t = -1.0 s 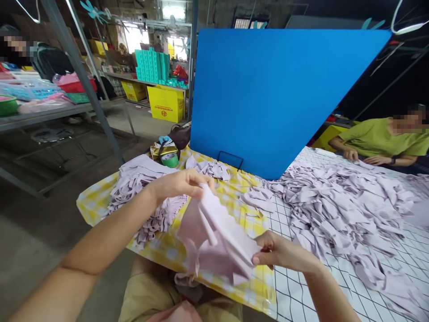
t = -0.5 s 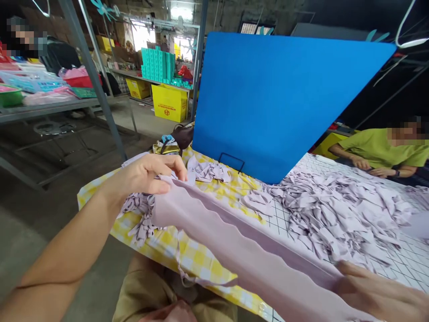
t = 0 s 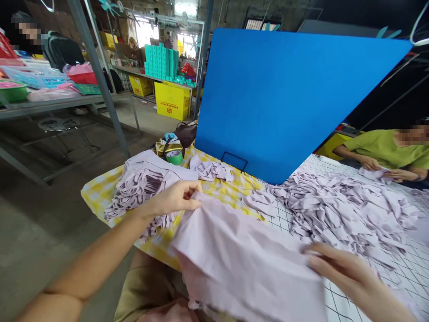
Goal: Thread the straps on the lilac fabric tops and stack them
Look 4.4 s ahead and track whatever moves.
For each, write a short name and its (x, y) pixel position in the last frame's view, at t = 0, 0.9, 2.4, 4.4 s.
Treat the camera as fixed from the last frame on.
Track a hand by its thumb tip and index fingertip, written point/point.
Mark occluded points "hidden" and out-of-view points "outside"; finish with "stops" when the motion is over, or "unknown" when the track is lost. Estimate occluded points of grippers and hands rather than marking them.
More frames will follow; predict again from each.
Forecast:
lilac strappy fabric top: (248, 264) (226, 230) (224, 227) (227, 231)
left hand: (199, 207)/(193, 205) (208, 217)/(215, 207) (264, 239)/(256, 234) (203, 292)/(198, 296)

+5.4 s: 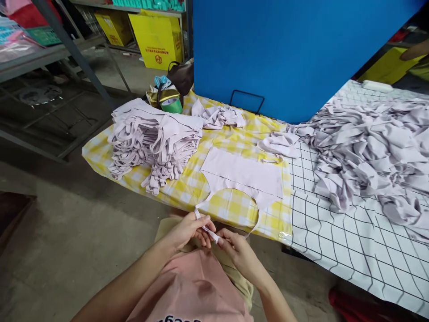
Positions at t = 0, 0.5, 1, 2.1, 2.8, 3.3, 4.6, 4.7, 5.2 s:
left hand: (213, 215)/(213, 231) (222, 228)/(225, 227) (216, 222)/(221, 225) (216, 224)/(219, 229) (247, 204)/(255, 200) (260, 212)/(267, 196) (318, 240)/(314, 242) (308, 229)/(302, 237) (290, 208)/(283, 218)
right hand: (218, 236)/(215, 245) (228, 220)/(229, 234) (226, 219)/(228, 232) (241, 216)/(241, 228) (256, 248)/(256, 242) (261, 261)/(256, 270) (317, 228)/(316, 245) (314, 221)/(309, 234) (290, 214)/(277, 205)

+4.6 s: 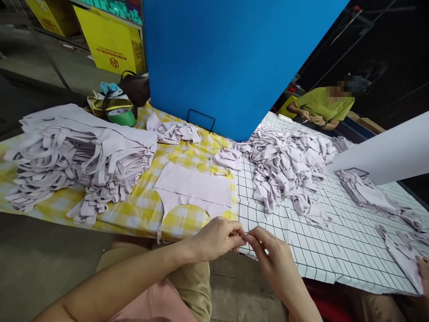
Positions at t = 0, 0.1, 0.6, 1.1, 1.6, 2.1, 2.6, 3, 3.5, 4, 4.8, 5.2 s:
lilac strappy fabric top: (194, 190) (194, 189) (194, 187) (194, 186) (194, 187) (193, 185) (191, 182) (192, 181) (193, 181) (196, 187) stops
left hand: (249, 243)/(248, 245) (243, 235)/(240, 242) (231, 217)/(228, 227) (222, 214)/(222, 227) (221, 214)/(223, 225) (206, 197)/(207, 199) (208, 195)/(209, 196) (207, 195)/(208, 196) (208, 195)/(210, 196) (205, 203)/(212, 199) (206, 202)/(212, 188) (167, 208)/(178, 189)
right hand: (248, 232)/(249, 248) (246, 227)/(244, 239) (232, 223)/(222, 216) (225, 220)/(218, 209) (222, 217)/(215, 210) (220, 203)/(219, 204) (213, 195)/(210, 194) (214, 194)/(209, 193) (217, 195)/(211, 194) (211, 222)/(212, 217) (223, 254)/(225, 245) (161, 248)/(162, 244)

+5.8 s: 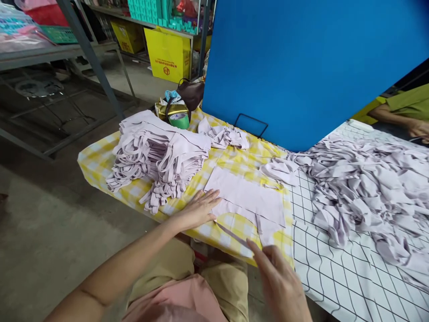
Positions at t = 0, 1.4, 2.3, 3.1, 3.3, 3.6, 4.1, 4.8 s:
lilac strappy fabric top: (244, 199) (245, 194) stops
left hand: (214, 216)/(224, 200) (247, 206)/(242, 216) (237, 206)/(237, 206) (226, 200)/(229, 197) (227, 198)/(229, 198) (228, 195)/(229, 196) stops
right hand: (260, 261)/(246, 242) (251, 206)/(248, 198) (239, 200)/(239, 206) (235, 197)/(234, 202) (235, 194)/(235, 198) (235, 191)/(234, 195) stops

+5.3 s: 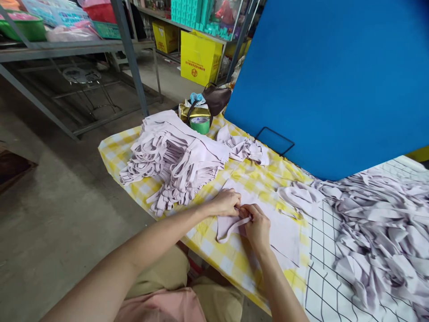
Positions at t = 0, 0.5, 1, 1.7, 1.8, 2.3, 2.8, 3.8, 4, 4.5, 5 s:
lilac strappy fabric top: (259, 215) (259, 215) (259, 217) (258, 227) (258, 227) (256, 222) (254, 221) (273, 236) (245, 258) (245, 262) (229, 238)
left hand: (238, 213)/(236, 213) (237, 212)/(239, 213) (235, 215)/(238, 217) (225, 216)/(233, 219) (227, 211)/(236, 212) (229, 200)/(234, 190) (231, 191)/(231, 188) (224, 211)/(225, 212) (195, 237)/(200, 245) (193, 243)/(197, 250) (149, 148)/(144, 144)
right hand: (246, 211)/(239, 210) (250, 216)/(241, 217) (247, 220)/(237, 220) (221, 282)/(209, 264) (237, 272)/(229, 254) (290, 246)/(289, 233) (294, 230)/(299, 234) (331, 297)/(332, 299) (291, 311)/(287, 314) (296, 321)/(282, 311) (323, 288)/(312, 274)

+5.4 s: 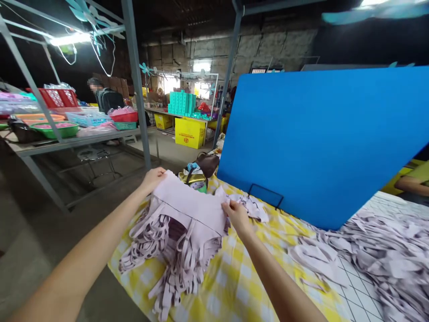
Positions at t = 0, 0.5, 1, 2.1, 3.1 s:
lilac strappy fabric top: (399, 300) (399, 300) outside outside outside
right hand: (223, 203)/(227, 211) (235, 225)/(237, 218) outside (281, 301)/(270, 290) outside/(250, 315)

